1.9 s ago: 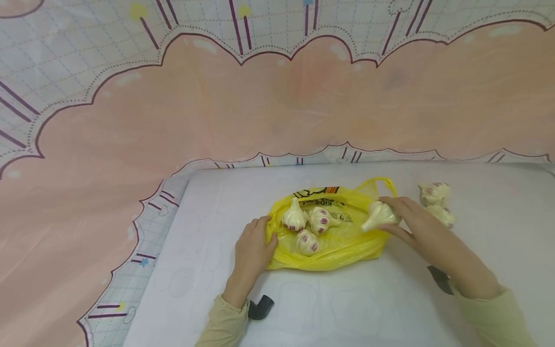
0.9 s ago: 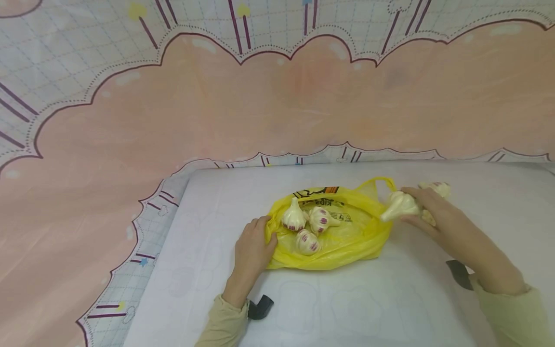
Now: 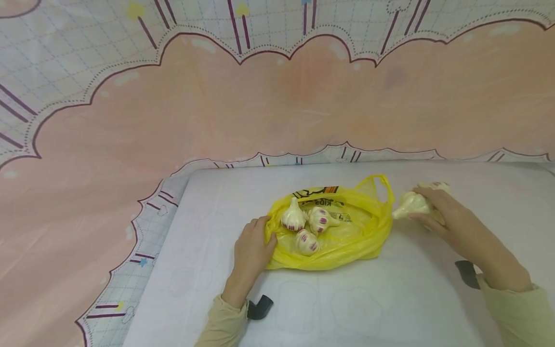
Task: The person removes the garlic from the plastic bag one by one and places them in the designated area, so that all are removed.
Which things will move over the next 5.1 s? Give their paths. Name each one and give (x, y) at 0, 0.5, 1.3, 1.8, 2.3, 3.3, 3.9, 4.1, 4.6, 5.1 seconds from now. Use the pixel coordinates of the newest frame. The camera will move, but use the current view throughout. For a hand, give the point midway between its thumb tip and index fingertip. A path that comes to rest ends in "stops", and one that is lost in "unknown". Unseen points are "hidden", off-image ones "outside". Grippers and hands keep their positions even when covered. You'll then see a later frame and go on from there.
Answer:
right hand: (407, 203) (405, 204) (410, 207) (411, 207) (411, 206) (410, 211) (410, 208) (408, 205) (404, 204) (396, 207)

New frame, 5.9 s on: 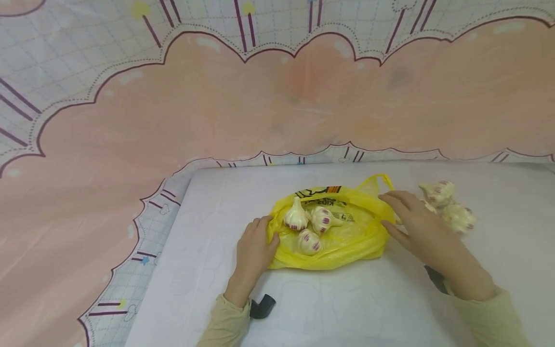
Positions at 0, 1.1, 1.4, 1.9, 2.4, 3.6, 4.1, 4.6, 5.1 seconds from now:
white garlic bulb with purple marks: (323, 219) (323, 219) (323, 219) (323, 219) (320, 220) (321, 221) (323, 222) (328, 222) (334, 219)
right hand: (376, 211) (341, 214) (331, 217) (319, 221) (314, 220) (311, 223) (315, 223) (319, 226) (325, 226)

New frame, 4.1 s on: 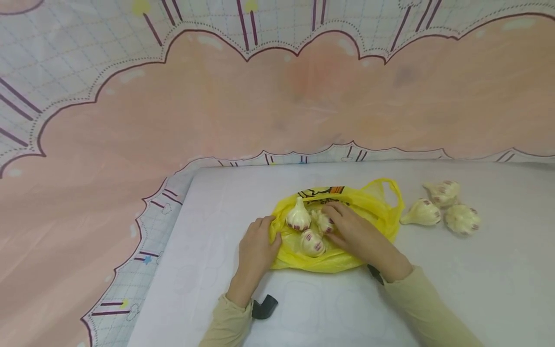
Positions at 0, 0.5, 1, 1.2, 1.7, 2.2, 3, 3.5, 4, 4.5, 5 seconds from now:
white garlic bulb with purple marks: (325, 222) (331, 222) (337, 220) (341, 218) (350, 215) (363, 213) (393, 210) (402, 215) (409, 219) (411, 223) (412, 225)
right hand: (317, 223) (321, 226) (327, 227) (331, 224) (341, 220) (355, 219) (385, 215) (394, 219) (399, 223) (404, 226) (402, 228)

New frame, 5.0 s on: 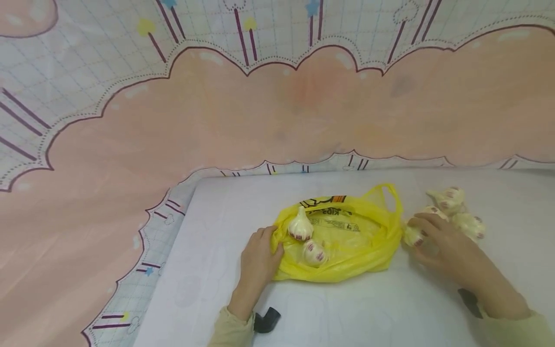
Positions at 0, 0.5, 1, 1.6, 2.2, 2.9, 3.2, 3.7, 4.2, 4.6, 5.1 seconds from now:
right hand: (405, 237) (404, 241) (407, 244) (408, 243) (412, 243) (415, 240) (412, 233) (396, 228) (376, 230) (361, 232) (347, 235)

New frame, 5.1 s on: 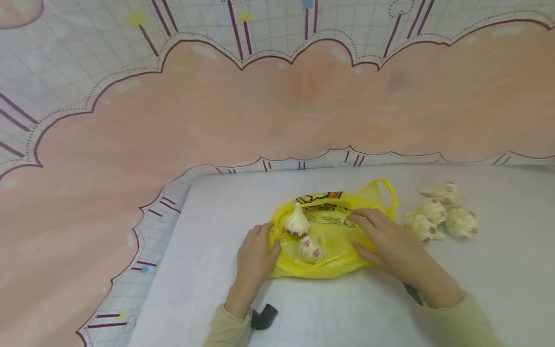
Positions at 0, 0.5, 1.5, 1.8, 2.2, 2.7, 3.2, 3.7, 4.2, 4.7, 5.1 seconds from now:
white garlic bulb with purple marks: (310, 249) (310, 249) (310, 249) (310, 249) (309, 248) (310, 249) (312, 245) (318, 242) (331, 240) (346, 236) (361, 229)
right hand: (344, 230) (330, 234) (304, 247) (302, 248) (300, 248) (301, 250) (304, 247) (313, 242) (324, 242) (340, 237) (355, 231)

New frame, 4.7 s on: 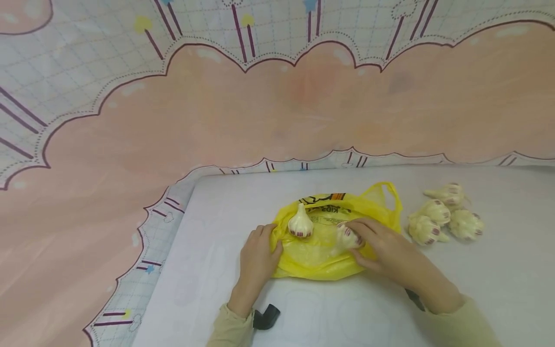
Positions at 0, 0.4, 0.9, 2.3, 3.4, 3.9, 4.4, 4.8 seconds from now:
white garlic bulb with purple marks: (349, 237) (364, 230) (382, 228) (423, 237) (436, 245) (446, 247) (452, 248) (452, 249)
right hand: (343, 238) (358, 232) (376, 228) (418, 238) (432, 248) (444, 248) stops

